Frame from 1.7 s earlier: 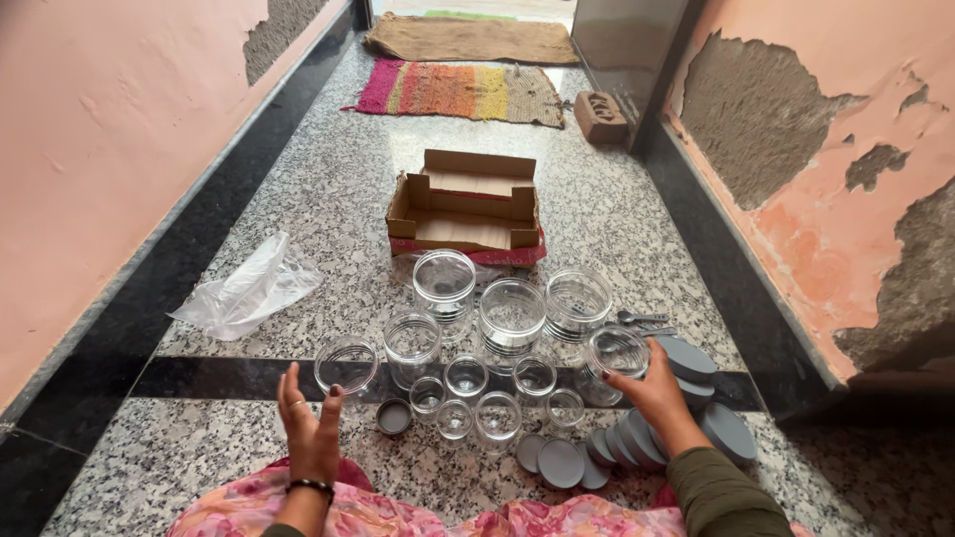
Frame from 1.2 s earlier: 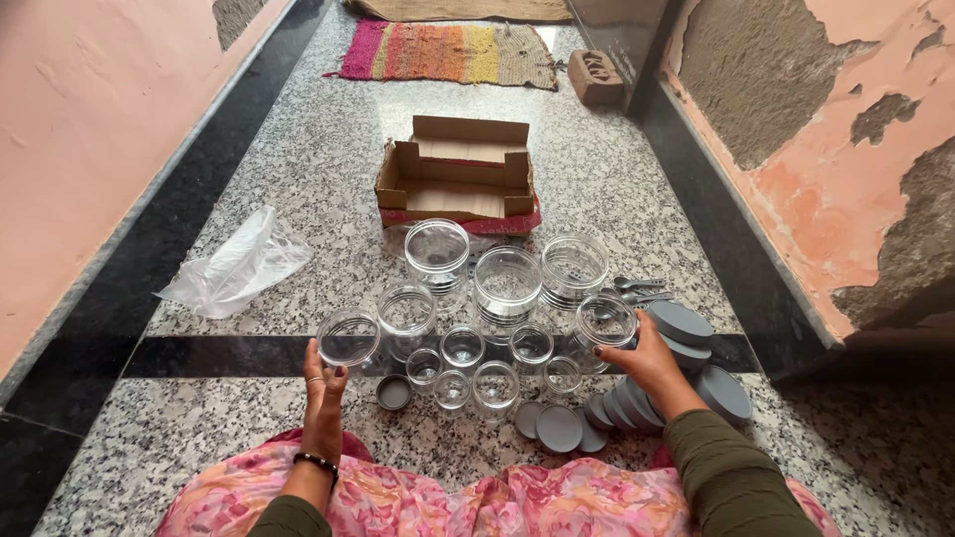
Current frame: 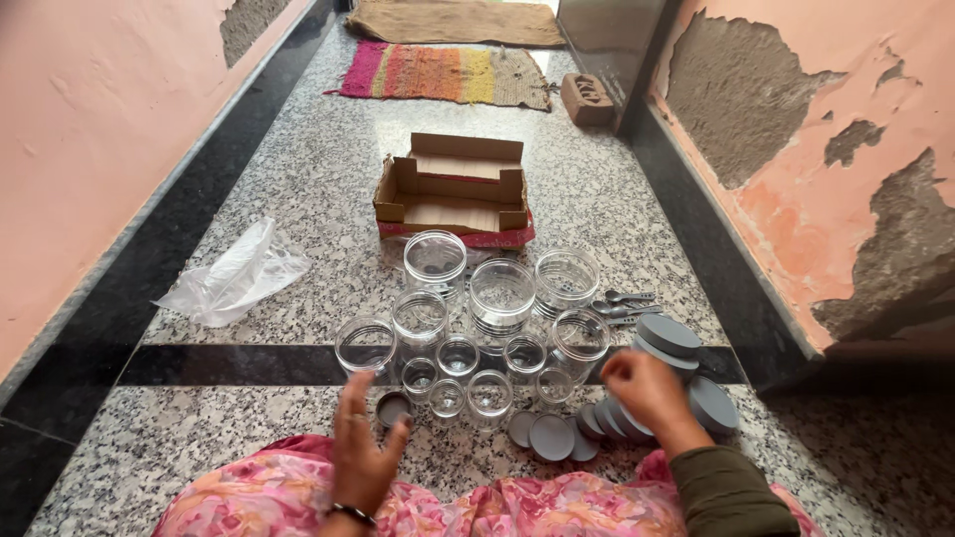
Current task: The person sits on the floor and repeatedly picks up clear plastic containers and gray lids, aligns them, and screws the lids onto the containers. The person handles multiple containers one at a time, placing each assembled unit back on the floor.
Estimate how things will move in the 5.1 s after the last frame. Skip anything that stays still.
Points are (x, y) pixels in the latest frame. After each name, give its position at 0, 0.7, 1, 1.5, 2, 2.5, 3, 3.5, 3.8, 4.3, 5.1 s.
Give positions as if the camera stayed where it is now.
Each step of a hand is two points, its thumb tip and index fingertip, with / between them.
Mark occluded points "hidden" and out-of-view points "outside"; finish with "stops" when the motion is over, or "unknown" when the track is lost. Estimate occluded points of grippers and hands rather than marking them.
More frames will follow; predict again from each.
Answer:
small clear plastic jar: (552, 388) (552, 388) (552, 388) (552, 388) (550, 391) (495, 417) (463, 427) stops
small gray lid: (586, 421) (589, 414) (589, 412) (566, 382) (550, 388) (528, 410) (496, 417) stops
left hand: (407, 417)/(370, 373) (460, 465)/(441, 401) (460, 464)/(440, 402) (459, 467)/(439, 403) (460, 464)/(438, 405) (460, 451)/(439, 406) (453, 443)/(449, 408) (443, 437)/(445, 410) (445, 437)/(448, 411) stops
right hand: (606, 383)/(606, 369) (594, 423)/(577, 408) (590, 428)/(575, 398) (561, 401)/(562, 353) (560, 405)/(548, 366) (517, 437)/(521, 388) (491, 448)/(485, 394) (498, 455)/(480, 393) (499, 455)/(478, 396) (496, 458)/(475, 399) (491, 450)/(486, 400)

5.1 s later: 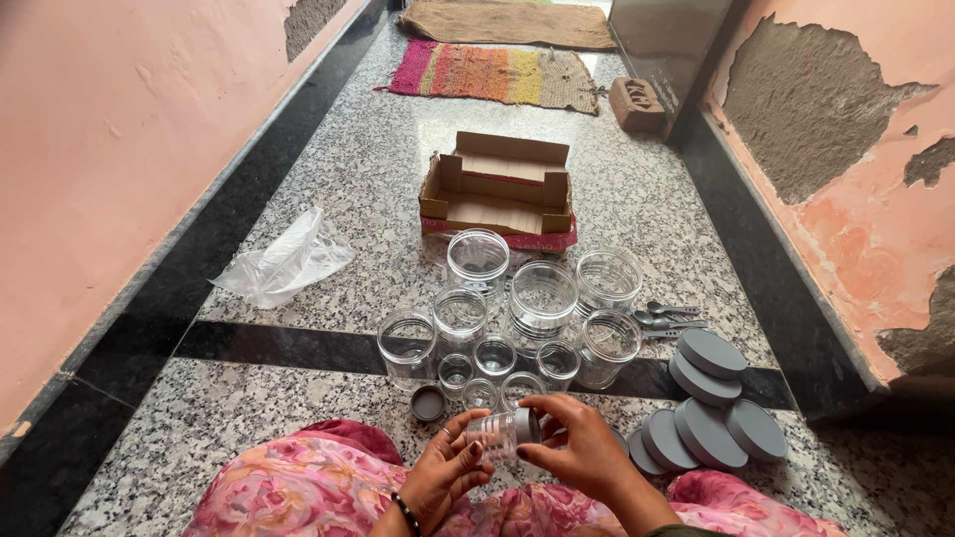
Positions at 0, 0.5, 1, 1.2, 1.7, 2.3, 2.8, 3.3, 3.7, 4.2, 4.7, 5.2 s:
small clear plastic jar: (494, 433) (496, 438) (494, 434) (493, 435) (494, 436) (493, 435) (488, 433) (484, 432) (494, 435) (498, 409) (588, 393) (584, 401)
small clear plastic jar: (479, 395) (479, 395) (479, 395) (479, 395) (479, 395) (479, 395) (479, 395) (479, 395) (479, 395) (479, 395) (475, 397) (474, 430)
small gray lid: (527, 425) (529, 438) (527, 430) (526, 430) (525, 434) (525, 430) (522, 425) (518, 428) (526, 432) (528, 432) (606, 395) (591, 414)
left hand: (478, 441)/(483, 413) (484, 452)/(485, 414) (480, 441)/(482, 410) (479, 442)/(482, 410) (483, 452)/(484, 411) (483, 448)/(484, 411) (481, 446)/(480, 409) (471, 436)/(478, 407) (458, 426)/(482, 415) (470, 407)/(480, 397) (475, 427)/(470, 399) (471, 422)/(465, 416)
right hand: (521, 451)/(519, 402) (523, 425)/(529, 425) (523, 459)/(510, 402) (521, 460)/(510, 403) (517, 435)/(523, 416) (513, 434)/(521, 415) (519, 449)/(518, 407) (513, 455)/(507, 402) (532, 452)/(505, 413) (531, 458)/(525, 405) (595, 415)/(613, 376) (597, 426)/(591, 398)

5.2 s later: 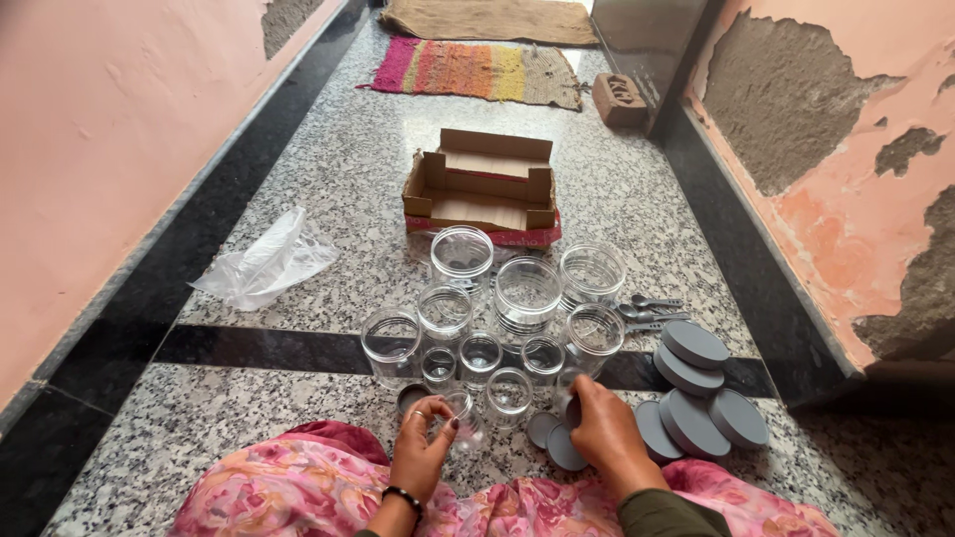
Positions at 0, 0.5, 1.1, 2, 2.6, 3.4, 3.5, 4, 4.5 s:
small clear plastic jar: (460, 427) (471, 443) (469, 430) stops
small gray lid: (576, 407) (513, 413) (502, 423) (501, 425) stops
left hand: (458, 419)/(452, 414) (455, 423)/(454, 409) (463, 433)/(461, 408) (465, 439)/(464, 411) stops
right hand: (583, 419)/(576, 391) (511, 437)/(511, 396) (507, 450)/(490, 397) (503, 443)/(500, 403) (502, 430)/(511, 421) (502, 418)/(507, 430) (502, 431)/(502, 411) (497, 427)/(505, 413) (496, 422)/(509, 427)

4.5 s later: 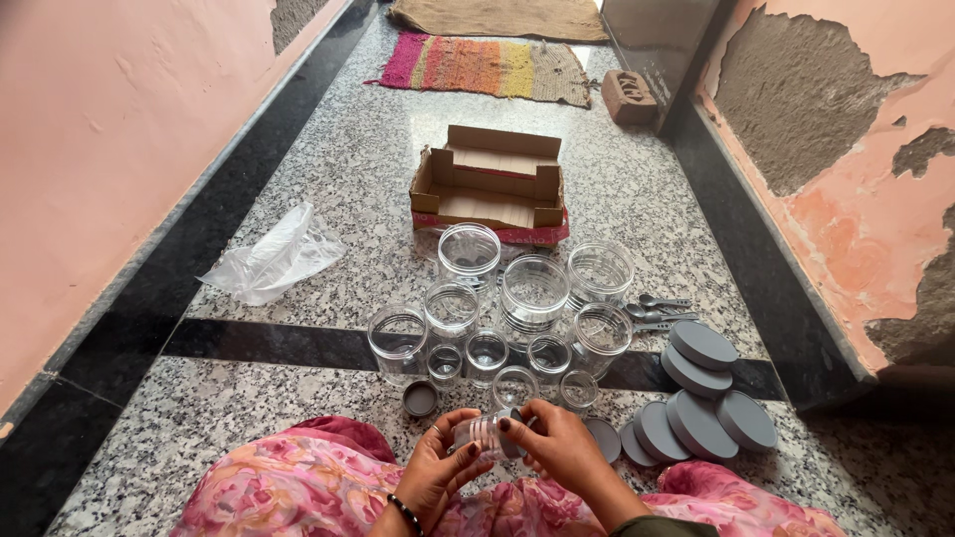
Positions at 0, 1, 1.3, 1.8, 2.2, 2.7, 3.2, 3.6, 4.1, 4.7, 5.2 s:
small clear plastic jar: (477, 436) (480, 433) (527, 436) (521, 432) (521, 432) (521, 432) hidden hidden hidden hidden hidden
small clear plastic jar: (445, 364) (445, 364) (445, 364) (445, 364) (445, 364) (452, 403) (461, 433) (470, 423) (467, 424) stops
small gray lid: (419, 398) (419, 398) (423, 396) (470, 414) (482, 394) (532, 399) (512, 405) (507, 401) (501, 417) (501, 421) (503, 428)
left hand: (476, 443)/(475, 416) (476, 437)/(473, 414) (443, 418)/(429, 400) (468, 426)/(466, 422) (480, 400)/(474, 389) (460, 411)/(453, 413) (463, 428)/(444, 398) (467, 435)/(462, 402) (469, 432)/(462, 405) (468, 436)/(464, 407) (473, 443)/(468, 412)
right hand: (503, 422)/(517, 427) (504, 434)/(514, 410) (523, 454)/(534, 409) (497, 447)/(508, 392) (499, 433)/(503, 381) (505, 413)/(520, 376) (509, 430)/(503, 375) (501, 429)/(502, 376) (503, 444)/(491, 389) (503, 449)/(492, 396) (499, 425)/(508, 415)

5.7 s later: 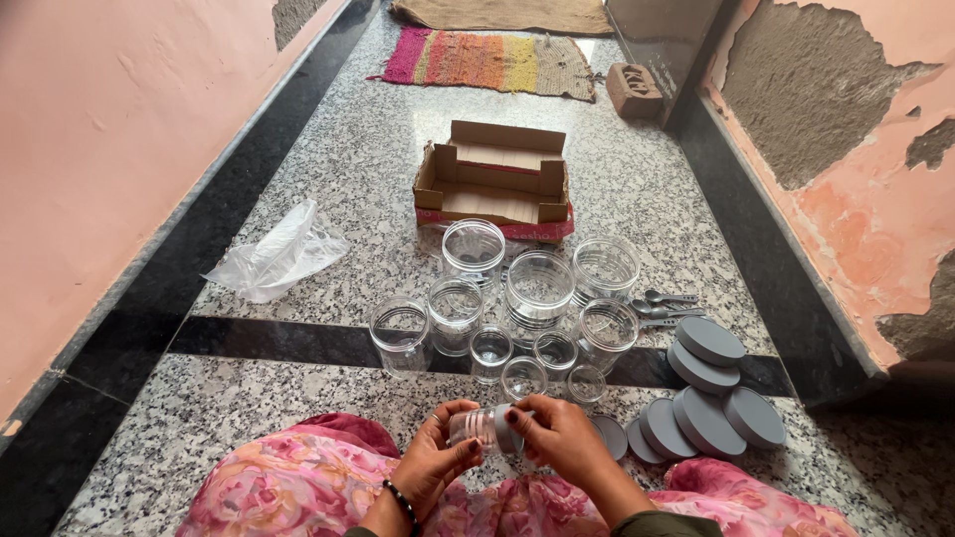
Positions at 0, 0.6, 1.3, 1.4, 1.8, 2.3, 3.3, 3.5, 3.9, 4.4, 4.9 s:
small clear plastic jar: (473, 428) (472, 424) (473, 430) (470, 426) (472, 427) (471, 423) (475, 430) (469, 425) (473, 432) (473, 428) (499, 398)
small gray lid: (507, 427) (506, 420) (506, 429) (503, 421) (505, 422) (504, 419) (506, 429) (502, 419) (506, 427) (506, 424) (531, 392)
right hand: (507, 416)/(509, 409) (511, 444)/(508, 400) (506, 415)/(515, 418) (504, 428)/(511, 398) (500, 432)/(519, 425) (499, 441)/(503, 401) (501, 417)/(518, 440) (498, 436)/(509, 412) (500, 429)/(525, 448) (496, 433)/(516, 424) (524, 402)/(534, 388)

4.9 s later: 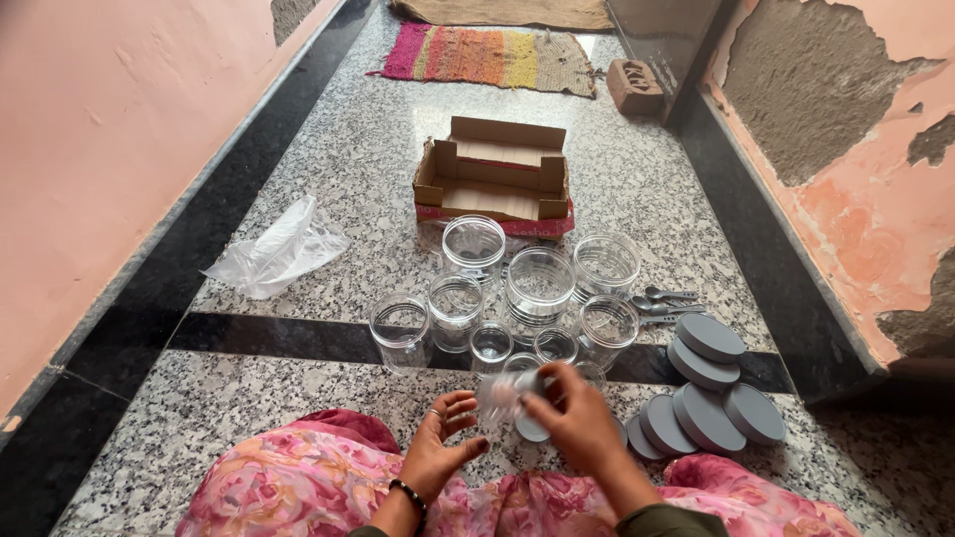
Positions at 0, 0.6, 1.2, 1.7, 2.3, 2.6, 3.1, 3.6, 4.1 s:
small clear plastic jar: (531, 430) (531, 429) (531, 429) (503, 417) (457, 386) (445, 380) stops
small clear plastic jar: (500, 395) (496, 418) (497, 429) (463, 412) (420, 393) (407, 391) stops
small gray lid: (533, 424) (532, 423) (531, 423) (503, 410) (457, 378) (445, 372) stops
small gray lid: (531, 389) (502, 414) (497, 423) (463, 406) (419, 387) (406, 385) stops
left hand: (490, 444)/(473, 399) (486, 439)/(465, 395) (496, 449)/(483, 400) (509, 473)/(512, 419) (481, 436)/(470, 377) (475, 431)/(456, 373) (499, 469)/(510, 437) stops
right hand: (525, 399)/(534, 385) (509, 436)/(498, 385) (520, 441)/(519, 390) (522, 438)/(518, 401) (515, 440)/(520, 394) (514, 438)/(518, 396) (550, 397)/(550, 384) (592, 385)/(585, 374) (560, 408)/(553, 393)

